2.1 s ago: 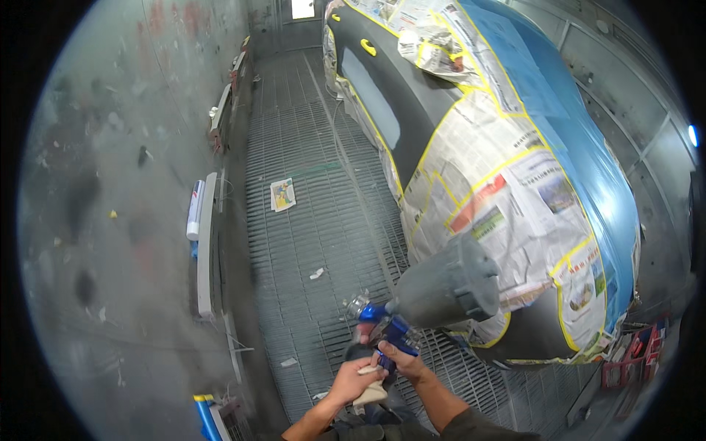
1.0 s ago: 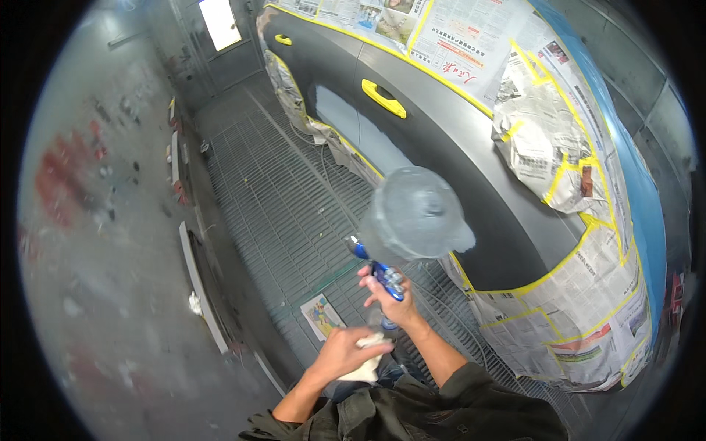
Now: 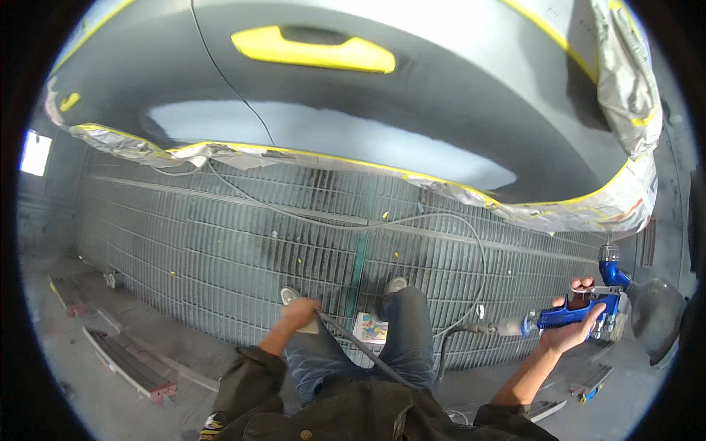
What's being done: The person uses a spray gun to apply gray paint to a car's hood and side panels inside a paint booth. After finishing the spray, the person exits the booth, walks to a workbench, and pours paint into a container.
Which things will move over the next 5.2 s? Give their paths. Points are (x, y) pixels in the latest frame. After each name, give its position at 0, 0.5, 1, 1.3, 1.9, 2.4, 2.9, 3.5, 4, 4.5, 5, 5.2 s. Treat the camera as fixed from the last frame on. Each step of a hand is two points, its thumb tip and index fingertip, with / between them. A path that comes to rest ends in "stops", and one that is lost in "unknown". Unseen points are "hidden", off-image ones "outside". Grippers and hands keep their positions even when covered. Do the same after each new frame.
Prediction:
blue spray gun with gray cup: (612, 295) (407, 229) (309, 185) (357, 187) (467, 220) (506, 238) (472, 228) (373, 191) (313, 177) (420, 207) (497, 230) (516, 237)
gray air hose: (359, 344) (331, 278) (305, 290) (313, 291) (378, 300) (398, 297) (374, 293) (313, 292) (290, 293) (383, 294) (401, 314) (407, 309)
cream wiping cloth: (310, 325) (292, 282) (279, 294) hidden hidden hidden hidden (287, 291) hidden hidden hidden hidden
left hand: (316, 315)/(317, 307) (303, 276)/(299, 267) (287, 290)/(281, 282) (291, 284)/(288, 278) (336, 285)/(336, 277) (357, 284)/(361, 277) (343, 282)/(343, 273) (293, 286)/(290, 278) (278, 293)/(274, 284) (308, 289)/(307, 281) (345, 291)/(346, 281) (353, 291)/(356, 279)
right hand: (603, 307)/(596, 280) (397, 241)/(398, 231) (304, 200)/(306, 202) (344, 202)/(352, 191) (457, 223)/(454, 227) (494, 236)/(492, 239) (460, 230)/(458, 232) (360, 205)/(371, 189) (307, 191)/(313, 195) (408, 216)/(409, 223) (486, 234)/(483, 238) (505, 238)/(504, 242)

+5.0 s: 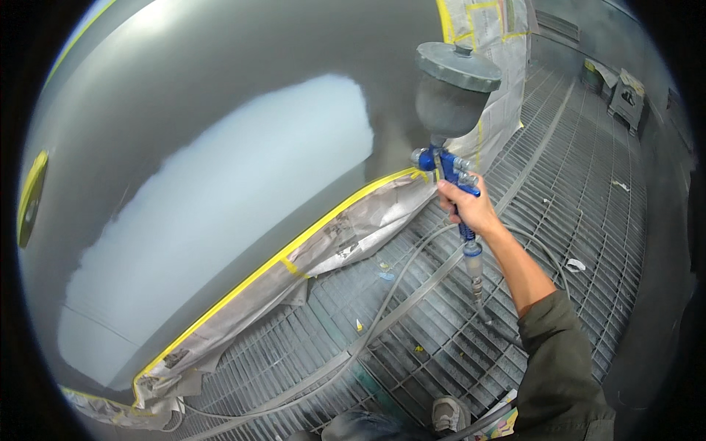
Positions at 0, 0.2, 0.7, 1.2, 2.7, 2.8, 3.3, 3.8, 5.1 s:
blue spray gun with gray cup: (441, 157) (475, 132) (463, 120) (292, 191) (282, 120) (332, 102) (470, 63) (452, 40) (44, 299)
gray air hose: (480, 423) (482, 408) (478, 407) (446, 394) (448, 376) (473, 356) (498, 395) (495, 395) outside
right hand: (438, 181)/(446, 192) (471, 154)/(477, 160) (458, 142)/(464, 156) (295, 235)/(318, 245) (290, 169)/(314, 182) (333, 145)/(356, 156) (467, 86)/(476, 98) (447, 64)/(458, 77) (57, 324)/(62, 317)

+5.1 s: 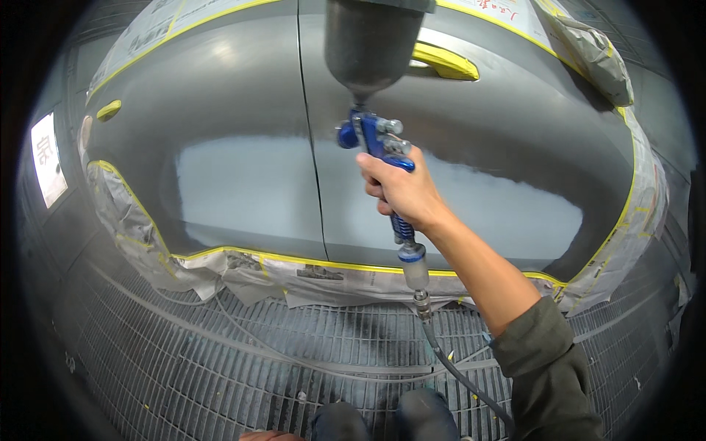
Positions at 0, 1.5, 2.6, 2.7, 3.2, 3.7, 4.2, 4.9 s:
blue spray gun with gray cup: (366, 123) (649, 217) (576, 131) (550, 107) (352, 0) (470, 2) (598, 99) (655, 165)
gray air hose: (463, 378) (590, 399) (580, 392) (567, 398) outside outside hidden (657, 355)
left hand: outside/(298, 438) (504, 414)/(509, 400) outside/(360, 433) outside unknown
right hand: (359, 157)/(363, 160) (642, 225)/(642, 235) (569, 153)/(576, 167) (542, 130)/(553, 148) (331, 14)/(349, 22) (463, 10)/(483, 17) (602, 110)/(609, 124) (655, 173)/(657, 180)

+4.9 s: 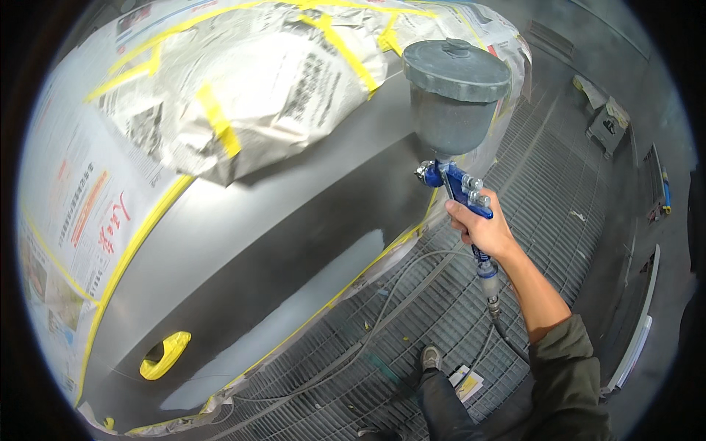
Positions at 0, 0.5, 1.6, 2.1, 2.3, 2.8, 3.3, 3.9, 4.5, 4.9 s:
blue spray gun with gray cup: (450, 174) (487, 120) (133, 354) (101, 375) (111, 356) (184, 261) (349, 306) (320, 235) (460, 101) (498, 109)
gray air hose: (513, 347) (528, 329) outside outside outside outside outside (364, 394) (456, 428) (514, 343)
right hand: (447, 202)/(453, 207) (485, 147)/(483, 139) (150, 380)/(160, 389) (114, 401)/(116, 391) (123, 385)/(119, 354) (190, 312)/(200, 271) (323, 347)/(321, 311) (315, 277)/(310, 278) (460, 134)/(457, 138) (499, 140)/(495, 122)

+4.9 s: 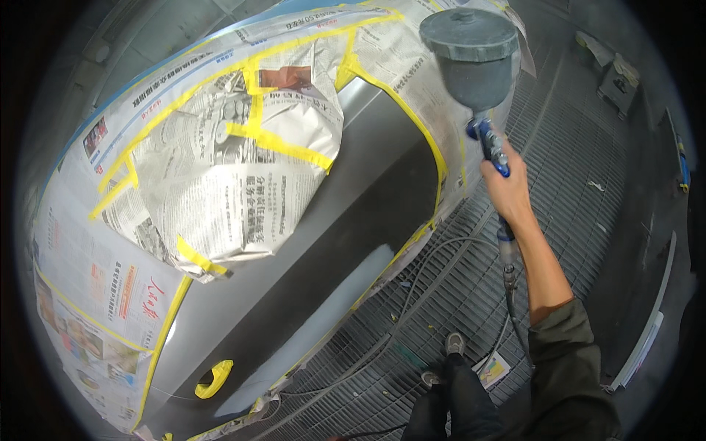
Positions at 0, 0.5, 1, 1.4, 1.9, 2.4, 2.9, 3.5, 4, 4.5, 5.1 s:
blue spray gun with gray cup: (482, 127) (405, 260) (410, 153) (432, 78) (519, 179) (267, 440) (188, 428) (137, 429) (133, 433) (135, 429) (144, 420)
gray air hose: (518, 342) outside (498, 345) (416, 411) (452, 423) outside outside outside outside outside outside
left hand: outside/(337, 437) outside (374, 434)/(373, 425) (386, 433)/(382, 423) outside/(387, 439) outside outside outside outside outside outside
right hand: (484, 165)/(481, 141) (407, 290)/(398, 276) (424, 181)/(402, 174) (438, 104)/(445, 115) (521, 220)/(504, 202) outside (194, 438)/(196, 430) (142, 435)/(144, 431) (138, 437)/(141, 439) (141, 434)/(145, 437) (153, 427)/(159, 432)

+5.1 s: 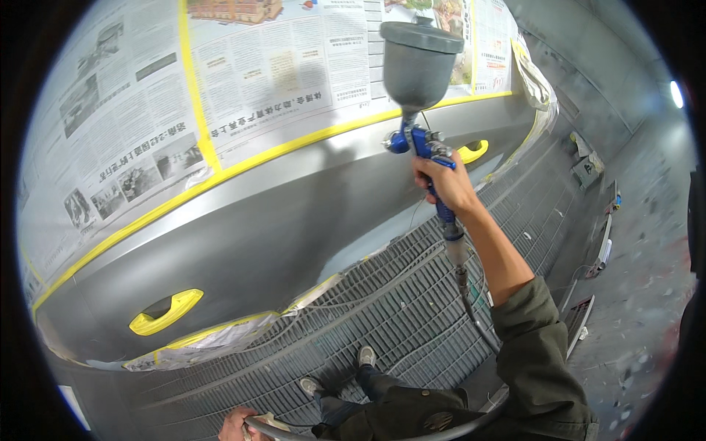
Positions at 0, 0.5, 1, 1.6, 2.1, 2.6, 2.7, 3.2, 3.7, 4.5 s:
blue spray gun with gray cup: (414, 135) (491, 148) (324, 214) (112, 323) (151, 335) (351, 254) (386, 235) (470, 197) (403, 245) (195, 361)
gray air hose: (292, 435) (301, 433) outside outside outside outside outside (434, 410) (420, 355) outside
cream wiping cloth: (270, 424) (288, 423) outside outside outside outside outside hidden hidden hidden
left hand: (252, 422)/(247, 413) (271, 418)/(264, 409) outside/(226, 440) outside outside outside outside (348, 427)/(343, 420) (315, 438)/(307, 433) outside
right hand: (415, 159)/(421, 174) (483, 165)/(485, 163) (326, 249)/(332, 212) (126, 351)/(117, 319) (167, 362)/(155, 330) (345, 284)/(355, 274) (382, 264)/(387, 261) (460, 215)/(462, 212) (396, 265)/(400, 267) (201, 380)/(196, 354)

